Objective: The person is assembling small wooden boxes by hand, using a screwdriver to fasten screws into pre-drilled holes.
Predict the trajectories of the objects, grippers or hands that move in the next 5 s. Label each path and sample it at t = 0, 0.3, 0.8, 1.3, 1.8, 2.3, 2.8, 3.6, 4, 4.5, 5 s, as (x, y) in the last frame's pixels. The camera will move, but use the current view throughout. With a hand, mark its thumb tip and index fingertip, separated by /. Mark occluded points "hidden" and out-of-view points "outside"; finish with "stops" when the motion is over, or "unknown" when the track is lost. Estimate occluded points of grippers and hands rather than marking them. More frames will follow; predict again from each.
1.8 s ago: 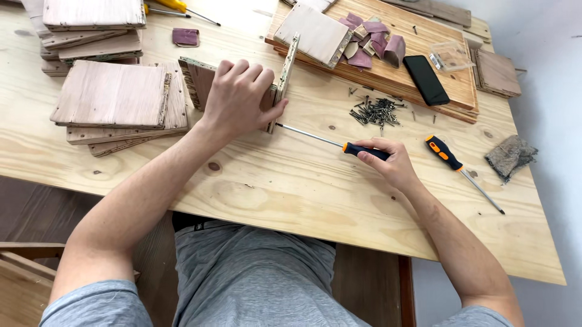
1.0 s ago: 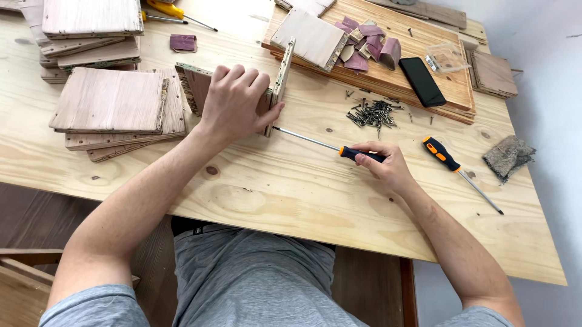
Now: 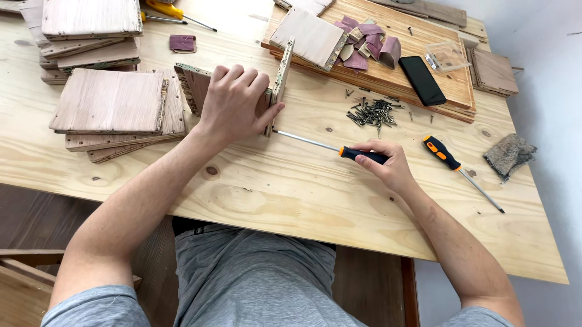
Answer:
right hand: (354, 158)/(350, 149) (356, 155)/(351, 146) (354, 155)/(350, 147) (349, 160)/(349, 142) (357, 153)/(352, 163) (352, 159)/(354, 155) (349, 163)/(349, 146) (351, 166)/(352, 150) (348, 167)/(347, 146) (350, 165)/(348, 148) (352, 163)/(346, 154)

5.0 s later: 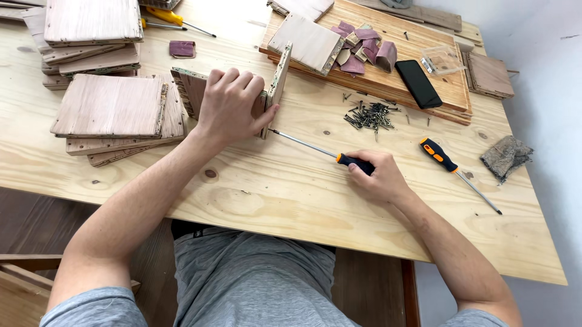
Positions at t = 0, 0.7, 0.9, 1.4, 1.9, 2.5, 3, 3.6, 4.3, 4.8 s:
black and orange screwdriver: (327, 153) (327, 153) (329, 156) (328, 154) (328, 156) (330, 155) (328, 156) (333, 156) (333, 161) (333, 165)
left hand: (277, 107)/(257, 94) (275, 109)/(256, 94) (275, 108)/(257, 94) (272, 108)/(274, 80) (260, 137)/(267, 119) (255, 136)/(268, 118) (257, 136)/(267, 118) (259, 135)/(268, 117) (260, 130)/(269, 114) (250, 115)/(250, 75)
right hand: (351, 166)/(345, 158) (347, 167)/(344, 153) (348, 166)/(342, 155) (348, 168)/(344, 150) (347, 171)/(346, 152) (351, 169)/(351, 150) (350, 167)/(347, 162) (353, 171)/(357, 162) (283, 140)/(284, 139) (319, 128)/(320, 116)

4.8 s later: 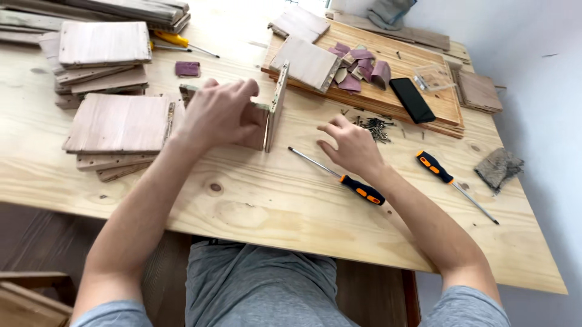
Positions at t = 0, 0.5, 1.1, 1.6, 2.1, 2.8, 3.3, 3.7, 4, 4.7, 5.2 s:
square plywood panel with rough edges: (225, 114) (207, 83) (117, 120) (87, 143) (122, 134) hidden hidden hidden hidden hidden hidden
square plywood panel with drilled holes: (276, 106) (279, 113) (229, 112) (124, 131) (155, 128) (206, 107) (211, 95) (202, 94) (197, 90) (206, 86) (164, 36)
stack of plywood panels: (124, 133) (124, 133) (124, 133) (124, 133) (166, 135) (212, 116) (216, 105) (212, 105) (203, 102) (205, 99) (199, 85)
left hand: (255, 130)/(256, 93) (205, 93)/(192, 72) (104, 129)/(66, 101) (57, 116)/(51, 111) (146, 151)/(95, 108) (193, 119)/(174, 81) (203, 106)/(194, 79) (230, 134)/(213, 94) (219, 129)/(205, 85) (223, 128)/(207, 90) (235, 241)/(246, 202)
right hand: (321, 142)/(322, 130) (266, 131)/(276, 111) (240, 131)/(252, 113) (169, 149)/(168, 134) (187, 128)/(201, 105) (226, 141)/(251, 93) (233, 142)/(257, 96) (234, 155)/(235, 122) (231, 162)/(228, 120) (270, 224)/(259, 211) (310, 251)/(297, 222)

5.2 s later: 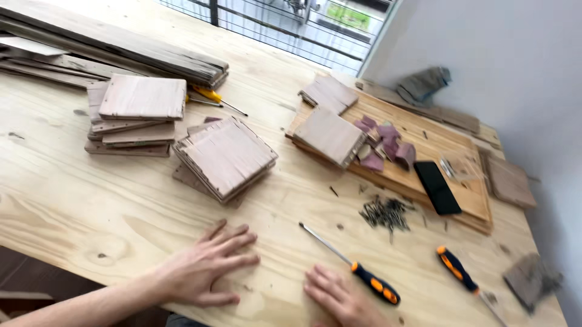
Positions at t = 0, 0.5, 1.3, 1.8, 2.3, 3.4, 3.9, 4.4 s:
black and orange screwdriver: (349, 263) (349, 263) (349, 263) (358, 227) (386, 227) (392, 239) (389, 241) (387, 239)
square plywood panel with drilled holes: (227, 155) (227, 155) (227, 155) (234, 116) (281, 148) (251, 107) stops
left hand: (242, 295)/(258, 253) (216, 326)/(251, 284) (225, 201)/(224, 191) (254, 144)/(239, 111) (281, 184)/(268, 132) (219, 162)/(187, 103) (208, 147)/(204, 104) (271, 229)/(280, 218)

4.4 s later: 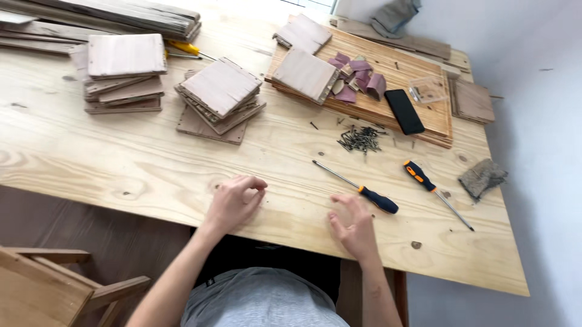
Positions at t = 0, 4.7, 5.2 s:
square plywood panel with drilled holes: (221, 87) (211, 86) (221, 70)
left hand: (258, 190)/(265, 180) (239, 113)/(215, 77) (238, 115)/(213, 71)

